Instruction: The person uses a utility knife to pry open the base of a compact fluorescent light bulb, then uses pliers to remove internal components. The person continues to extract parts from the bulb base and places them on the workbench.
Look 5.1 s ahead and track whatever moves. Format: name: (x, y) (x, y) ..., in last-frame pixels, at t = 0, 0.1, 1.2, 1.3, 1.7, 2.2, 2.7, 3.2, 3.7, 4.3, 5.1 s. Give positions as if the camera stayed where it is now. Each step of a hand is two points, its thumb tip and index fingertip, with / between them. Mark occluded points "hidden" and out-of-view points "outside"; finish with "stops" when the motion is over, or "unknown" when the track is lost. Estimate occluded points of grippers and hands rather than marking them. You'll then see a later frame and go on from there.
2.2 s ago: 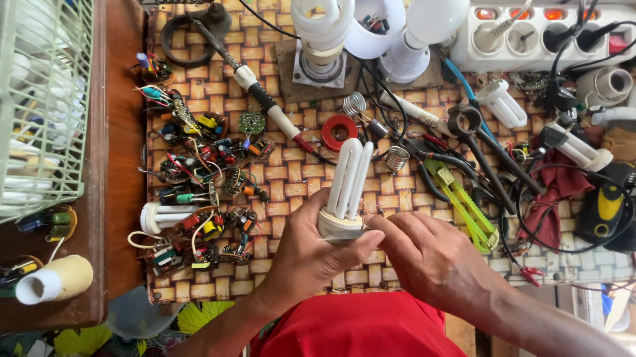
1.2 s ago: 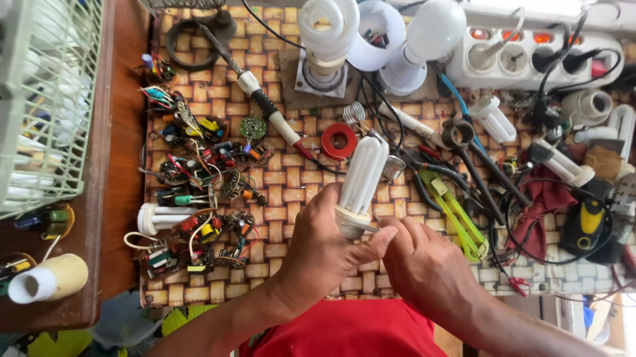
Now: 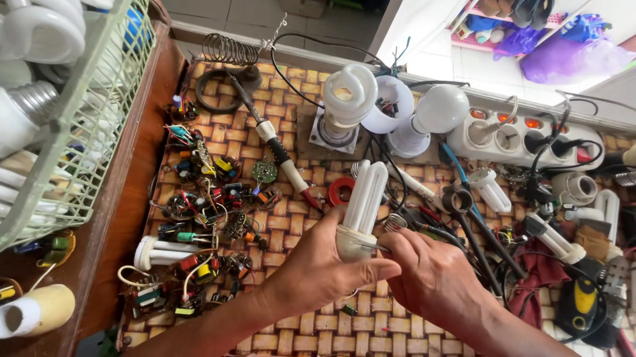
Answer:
compact fluorescent bulb with U-shaped tubes and circuit board: (363, 209) (361, 209) (361, 210) (364, 208) (370, 199) (373, 207) (368, 209) (366, 205) (358, 196) (378, 214) (394, 231)
white plastic bulb base housing: (354, 246) (352, 245) (351, 249) (354, 251) (358, 236) (352, 240) (349, 242) (346, 236) (338, 228) (349, 239) (347, 247)
wooden-handled knife: (379, 248) (376, 249) (368, 254) (376, 255) (385, 241) (381, 246) (377, 246) (373, 244) (413, 214) (426, 221) (426, 221)
left hand: (392, 270)/(374, 225) (390, 261)/(374, 219) (383, 259)/(356, 227) (391, 270)/(371, 215) (384, 252)/(376, 214) (381, 257)/(360, 217) (377, 257)/(353, 217) (375, 246)/(352, 208) (369, 236)/(347, 197) (374, 252)/(363, 210) (374, 273)/(363, 222)
right hand: (394, 257)/(381, 241) (389, 256)/(386, 253) (383, 264)/(378, 264) (385, 269)/(373, 255) (391, 248)/(384, 239) (390, 256)/(379, 240) (385, 255)/(378, 241) (380, 257)/(375, 237) (423, 234)/(416, 197) (399, 221)/(424, 197) (400, 234)/(404, 213)

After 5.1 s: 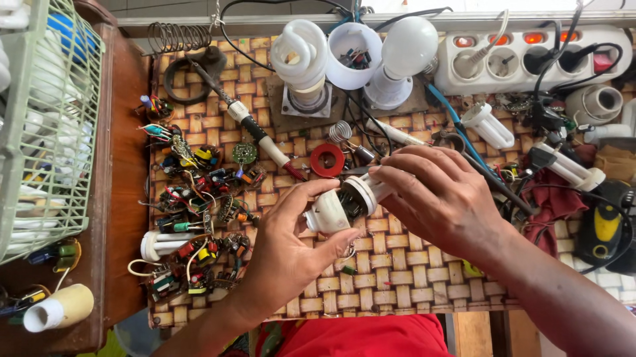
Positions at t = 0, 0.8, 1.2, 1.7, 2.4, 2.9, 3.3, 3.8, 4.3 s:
compact fluorescent bulb with U-shaped tubes and circuit board: (370, 190) (373, 210) (367, 216) (358, 227) (366, 244) (375, 246) (371, 242) (367, 247) (366, 248)
white plastic bulb base housing: (326, 213) (297, 229) (311, 218) (319, 212) stops
left hand: (355, 234)/(337, 186) (322, 248)/(298, 206) (324, 235)/(301, 195) (375, 278)/(327, 215) (389, 277)/(353, 220) (400, 268)/(365, 219) (395, 254)/(363, 211) (382, 257)/(362, 213) (386, 263)/(366, 221)
right hand: (377, 193)/(376, 170) (381, 219)/(372, 186) (371, 236)/(364, 197) (361, 256)/(361, 208) (377, 268)/(383, 232) (383, 269)/(390, 242) (380, 266)/(382, 248) (386, 253)/(383, 245) (405, 241)/(389, 231)

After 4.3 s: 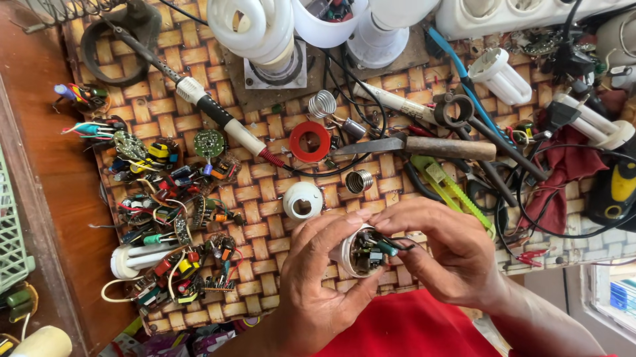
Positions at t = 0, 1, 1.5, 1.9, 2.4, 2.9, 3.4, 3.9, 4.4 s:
compact fluorescent bulb with U-shaped tubes and circuit board: (358, 252) (361, 256) (357, 259) (306, 255) (301, 244) (323, 250) (329, 253) (333, 264) (343, 276)
black-handled needle-nose pliers: (422, 175) (422, 175) (422, 175) (422, 175) (422, 175) (432, 175) (492, 175) (455, 232) (428, 261)
left hand: (381, 263)/(356, 225) (381, 274)/(359, 228) (391, 278)/(358, 231) (337, 276)/(315, 229) (336, 261)/(307, 216) (362, 269)/(330, 223) (362, 273)/(343, 227) (378, 265)/(347, 232) (377, 276)/(346, 252)
right hand: (401, 242)/(382, 230) (393, 243)/(381, 229) (385, 240)/(376, 234) (441, 207)/(434, 193) (437, 187)/(444, 185) (428, 177)/(442, 176) (495, 176)/(501, 173) (481, 252)/(464, 252) (420, 279)/(447, 263)

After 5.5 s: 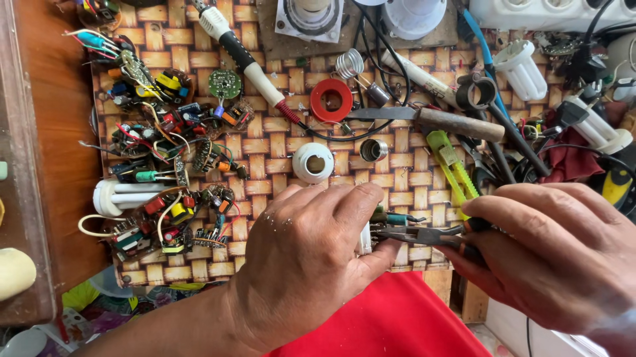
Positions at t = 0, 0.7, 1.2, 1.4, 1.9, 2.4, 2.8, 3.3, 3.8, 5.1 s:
compact fluorescent bulb with U-shaped tubes and circuit board: (367, 235) (355, 227) (349, 238) (354, 234) (365, 235) (370, 237) (371, 235) (364, 236) (358, 234) (364, 235)
left hand: (391, 235)/(369, 215) (382, 235)/(360, 211) (380, 265)/(363, 240) (384, 243)/(365, 214) (379, 246)/(372, 200) (384, 244)/(372, 213) (389, 242)/(371, 218) (393, 250)/(368, 223) (394, 250)/(370, 219) (384, 252)/(378, 200)
right hand: (445, 247)/(473, 240) (443, 223)/(465, 208) (425, 227)/(464, 209) (441, 239)/(464, 220) (430, 256)/(455, 238) (433, 256)/(458, 238) (442, 250)/(459, 236) (446, 241)/(456, 204) (450, 231)/(454, 204) (442, 248)/(452, 227)

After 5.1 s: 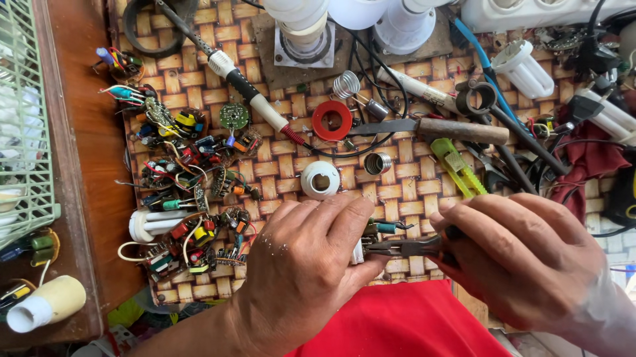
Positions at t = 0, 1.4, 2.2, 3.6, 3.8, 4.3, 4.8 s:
left hand: (383, 261)/(369, 211) (384, 251)/(364, 209) (392, 258)/(368, 220) (380, 258)/(363, 220) (375, 267)/(373, 215) (371, 265)/(370, 213) (385, 259)/(362, 223)
right hand: (439, 254)/(447, 233) (430, 244)/(451, 226) (440, 257)/(440, 222) (440, 261)/(447, 233) (434, 268)/(441, 245) (432, 267)/(443, 232) (435, 258)/(452, 230)

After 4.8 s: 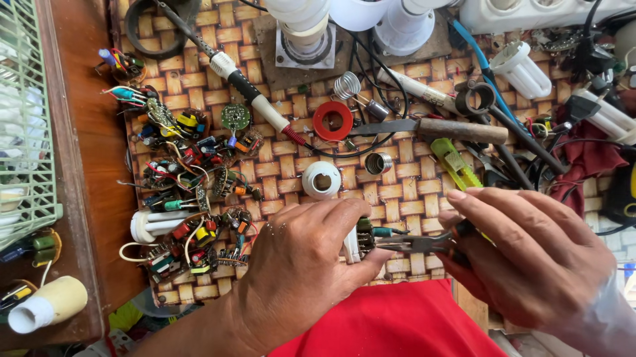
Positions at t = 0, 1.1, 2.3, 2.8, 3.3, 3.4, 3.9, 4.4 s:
compact fluorescent bulb with U-shaped tubes and circuit board: (354, 243) (357, 245) (363, 243) (370, 236) (368, 237) (365, 240) (358, 245) (354, 251)
black-handled needle-nose pliers: (441, 244) (434, 247) (430, 254) (431, 258) (427, 258) stops
left hand: (386, 257)/(363, 221) (398, 261)/(369, 221) (370, 243)/(365, 211) (377, 232)/(367, 209) (370, 246)/(366, 210) (369, 252)/(366, 213) (362, 249)/(367, 218) (368, 258)/(368, 224)
right hand: (436, 256)/(452, 227) (433, 257)/(450, 243) (418, 262)/(444, 266) (418, 269)/(432, 275) (415, 268)/(433, 273) (412, 266)/(438, 271) (428, 262)/(448, 267) (416, 252)/(440, 249)

